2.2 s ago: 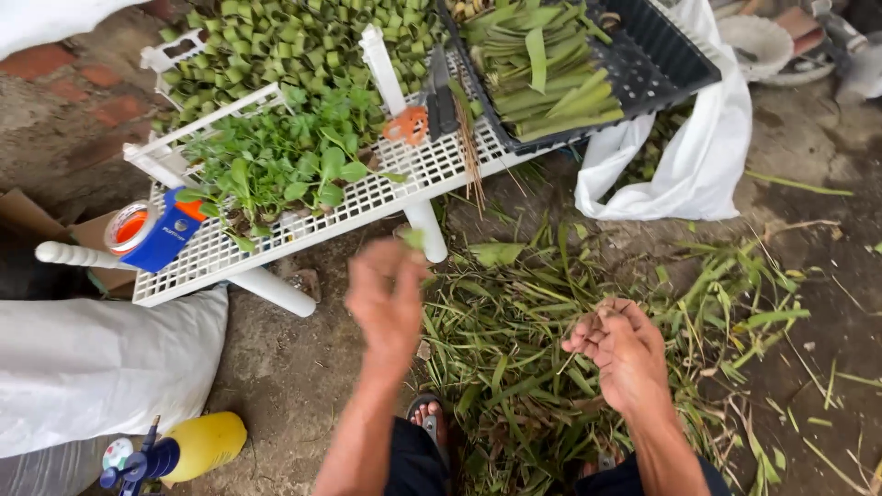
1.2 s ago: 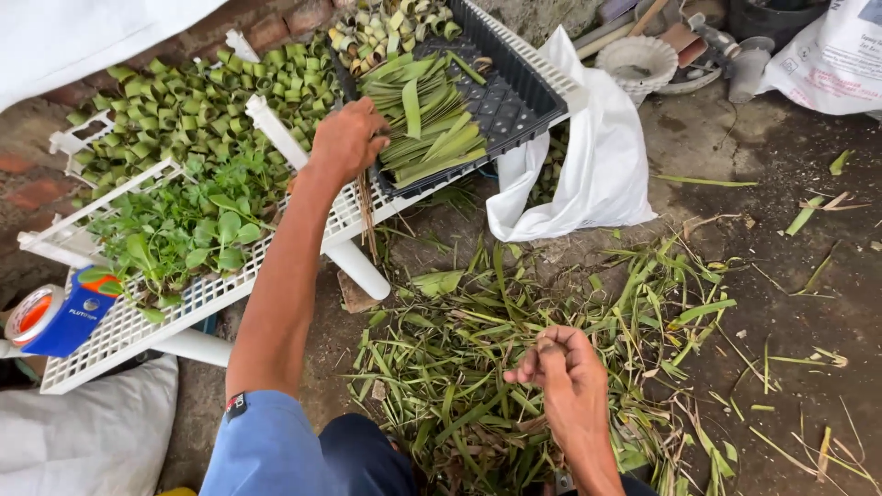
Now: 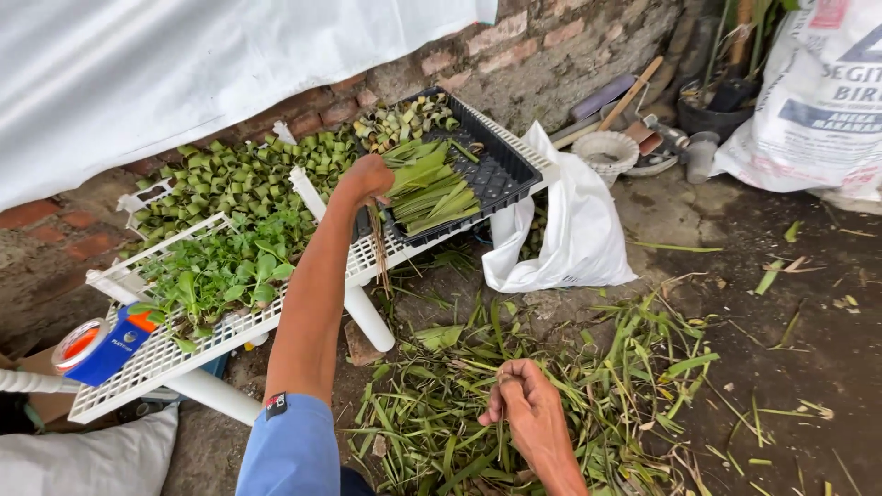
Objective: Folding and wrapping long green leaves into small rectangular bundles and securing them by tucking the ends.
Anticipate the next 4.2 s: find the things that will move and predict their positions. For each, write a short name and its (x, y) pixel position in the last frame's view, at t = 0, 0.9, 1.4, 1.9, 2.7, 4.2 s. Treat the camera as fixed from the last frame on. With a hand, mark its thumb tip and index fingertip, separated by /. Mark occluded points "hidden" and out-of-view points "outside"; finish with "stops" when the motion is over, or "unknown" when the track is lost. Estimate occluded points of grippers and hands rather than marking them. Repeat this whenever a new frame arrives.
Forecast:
bunch of green leaf strips: (401, 176) (472, 318) (469, 381) (423, 447) (394, 405) (437, 450)
left hand: (383, 181)/(388, 188) (455, 361)/(449, 356) (440, 435)/(448, 437) outside/(454, 489) (406, 394)/(427, 378) (462, 470)/(476, 469)
right hand: (505, 378)/(493, 382) (518, 359)/(501, 359) (458, 368)/(471, 373) (421, 463)/(411, 449) (433, 477)/(434, 445) (482, 440)/(474, 416)

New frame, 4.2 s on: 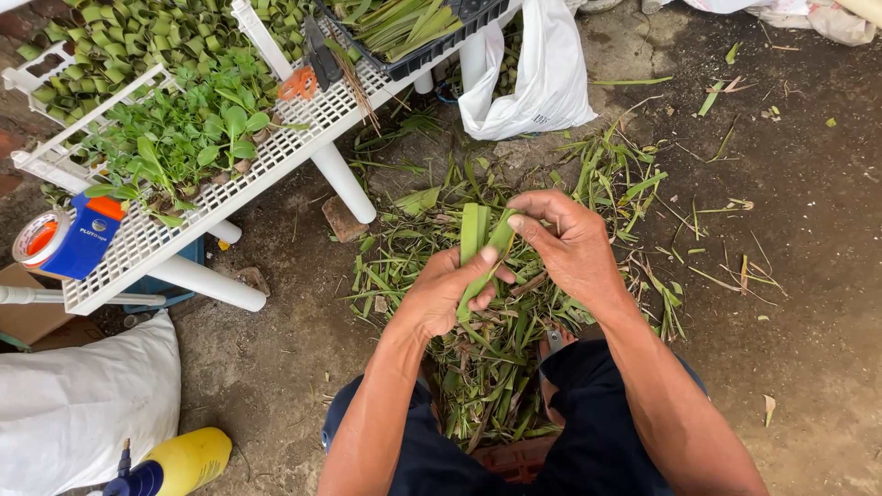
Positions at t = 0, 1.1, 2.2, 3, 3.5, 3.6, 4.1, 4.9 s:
bunch of green leaf strips: (471, 245) (477, 234) (460, 240) (459, 239) (459, 239) (462, 237) (460, 237) (473, 215)
left hand: (500, 251)/(507, 255) (502, 239)/(516, 240) (477, 240)/(488, 243) (508, 259)/(491, 256) (508, 257)/(493, 253) (509, 257)/(492, 254) (511, 250)/(498, 248) (495, 216)/(515, 232)
right hand: (516, 220)/(507, 201) (538, 199)/(541, 167) (521, 215)/(525, 215) (522, 219)/(519, 212) (504, 234)/(506, 219) (503, 236)/(507, 222) (506, 236)/(504, 224) (502, 209)/(500, 209)

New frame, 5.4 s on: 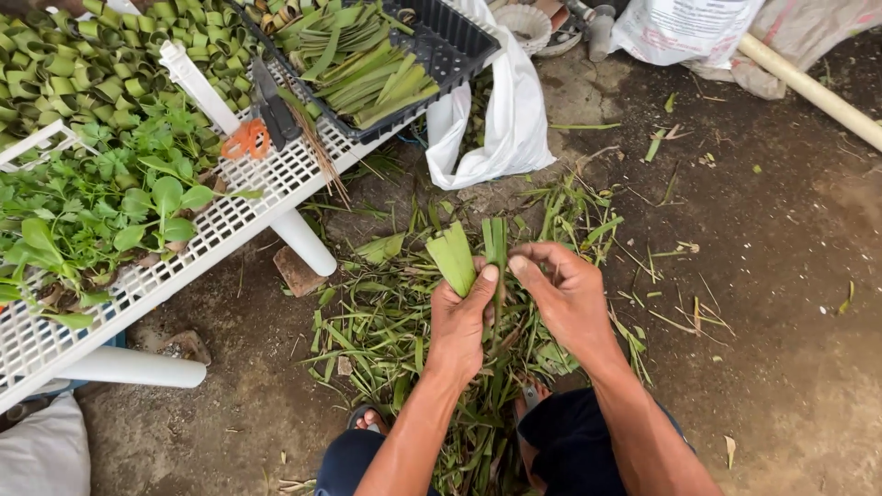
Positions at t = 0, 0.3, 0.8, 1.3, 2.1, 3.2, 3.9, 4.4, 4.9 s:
bunch of green leaf strips: (453, 260) (413, 231) (397, 211) (408, 207) (413, 233) (425, 255) (425, 263) (434, 258) (425, 270)
green leaf strip: (496, 262) (461, 227) (431, 204) (444, 211) (449, 236) (458, 247) (457, 253) (478, 263) (498, 248)
left hand: (493, 267)/(498, 271) (459, 231)/(457, 230) (431, 206)/(437, 206) (433, 199)/(452, 204) (445, 230)/(455, 236) (452, 247)/(454, 247) (462, 260)/(466, 259) (468, 256)/(462, 240) (429, 246)/(450, 242)
right hand: (520, 261)/(511, 255) (473, 268)/(471, 257) (447, 269)/(446, 248) (455, 259)/(458, 246) (458, 283)/(463, 263) (484, 269)/(480, 268) (473, 283)/(480, 282) (486, 277)/(485, 273) (506, 258)/(511, 250)

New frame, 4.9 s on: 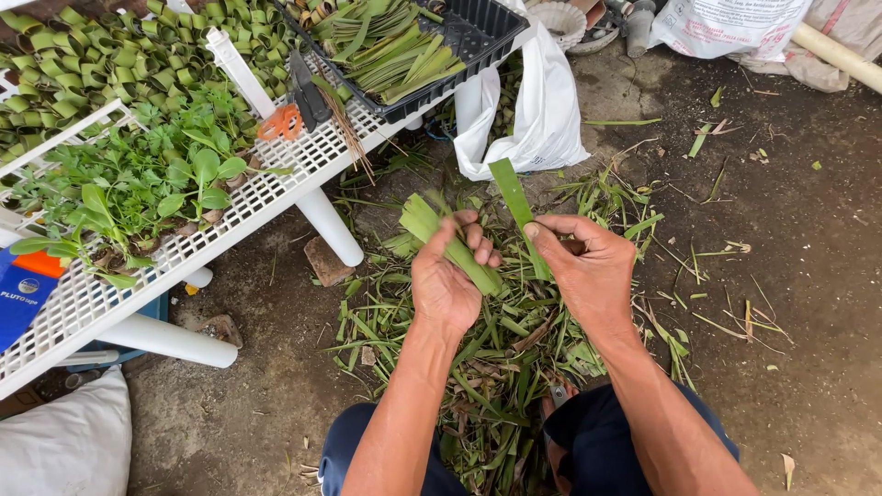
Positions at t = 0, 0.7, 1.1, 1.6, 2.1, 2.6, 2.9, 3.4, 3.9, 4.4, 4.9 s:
bunch of green leaf strips: (445, 241) (440, 238) (449, 250) (474, 257) (448, 246) (466, 255) (455, 250) (460, 247) (457, 250) (450, 247) (444, 242)
green leaf strip: (520, 216) (499, 258) (502, 266) (529, 277) (509, 253) (516, 263) (515, 266) (514, 265) (514, 264) (510, 257) (499, 242)
left hand: (449, 216)/(470, 214) (489, 248)/(492, 249) (497, 267)/(498, 262) (528, 284)/(522, 281) (494, 252)/(484, 229) (496, 261)/(505, 248) (500, 250)/(508, 250) (517, 274)/(511, 265) (512, 266)/(511, 259) (512, 264)/(506, 251) (507, 245)/(493, 228)
right hand: (527, 227)/(532, 218) (509, 265)/(499, 248) (526, 251)/(505, 232) (551, 240)/(540, 227) (519, 259)/(513, 242) (522, 258)/(519, 243) (528, 261)/(519, 251) (521, 261)/(526, 259) (531, 248)/(514, 248) (546, 243)/(520, 227) (521, 262)/(515, 239)

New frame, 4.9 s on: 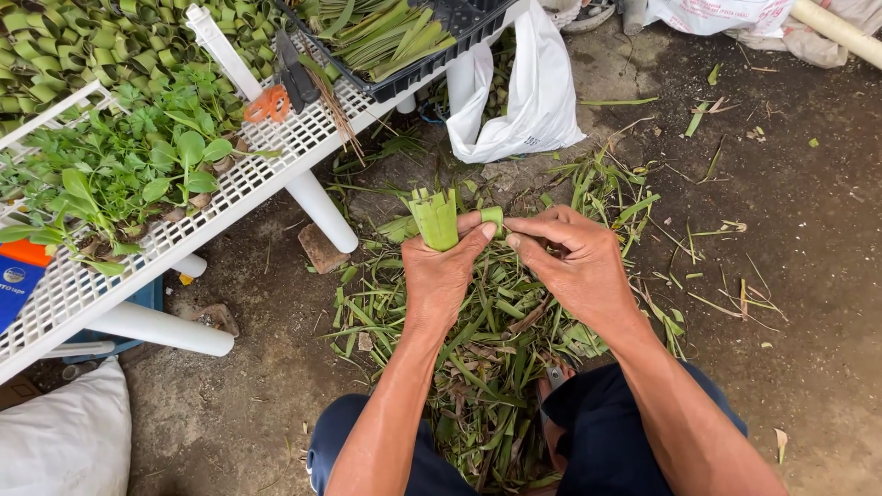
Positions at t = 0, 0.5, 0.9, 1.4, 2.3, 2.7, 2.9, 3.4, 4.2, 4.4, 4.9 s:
bunch of green leaf strips: (436, 222) (453, 229) (459, 234) (463, 238) (451, 235) (440, 225) (507, 250) (506, 252) (11, 24) (269, 162) (445, 240)
green leaf strip: (491, 220) (494, 219) (491, 227) (499, 234) (506, 253) (493, 233) (492, 224) (497, 217) outside hidden hidden
left hand: (499, 224)/(485, 207) (493, 233)/(486, 220) (490, 238)/(489, 231) (496, 247)/(498, 242) (498, 267)/(506, 256) (494, 247)/(496, 242) (474, 240)/(490, 227) (470, 244)/(494, 221) (98, 27)/(27, 18) (279, 133)/(273, 133) (471, 244)/(479, 226)
right hand: (514, 241)/(507, 217) (514, 241)/(504, 223) (509, 244)/(498, 229) (517, 251)/(506, 240) (531, 253)/(516, 250) (512, 242)/(503, 241) (529, 261)/(499, 221) (504, 234)/(502, 228) (500, 188)/(496, 193) (495, 193)/(494, 194) (523, 190)/(530, 182)

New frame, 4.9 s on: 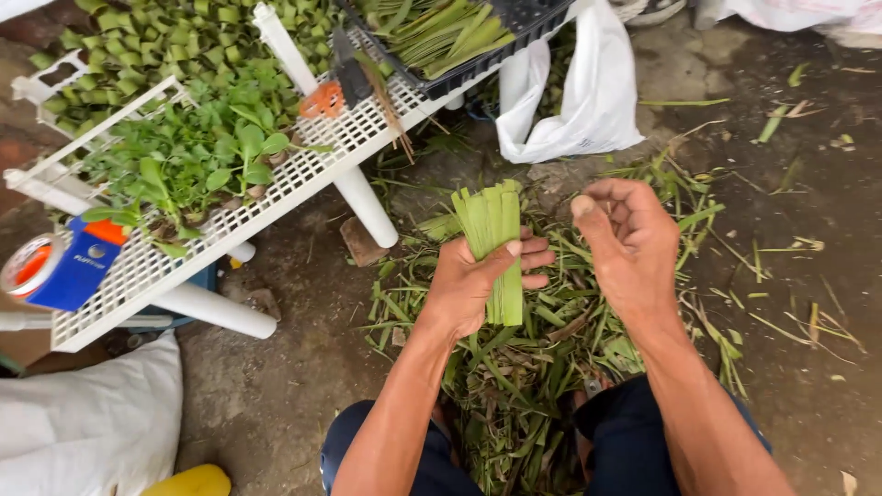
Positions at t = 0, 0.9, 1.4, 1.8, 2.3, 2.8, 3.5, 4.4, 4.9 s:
bunch of green leaf strips: (493, 245) (526, 220) (494, 221) (511, 241) (491, 226) (501, 228) stops
green leaf strip: hidden (558, 254) (544, 247) (559, 270) (582, 235) (564, 251) (562, 258) (555, 250) (564, 250)
left hand: (521, 251)/(529, 233) (582, 244)/(577, 244) (549, 233)/(549, 241) (571, 260)/(567, 260) (543, 243)/(550, 235) (540, 253)/(546, 236) (555, 237)/(552, 245) (552, 257)/(546, 247) (560, 248)/(553, 245)
right hand: (581, 198)/(588, 190) (579, 214)/(584, 211) (598, 219)/(598, 192) (599, 221)/(587, 210) (592, 235)/(592, 219) (573, 249)/(566, 238) (567, 251)/(568, 244) (585, 244)/(569, 241) (578, 230)/(569, 239)

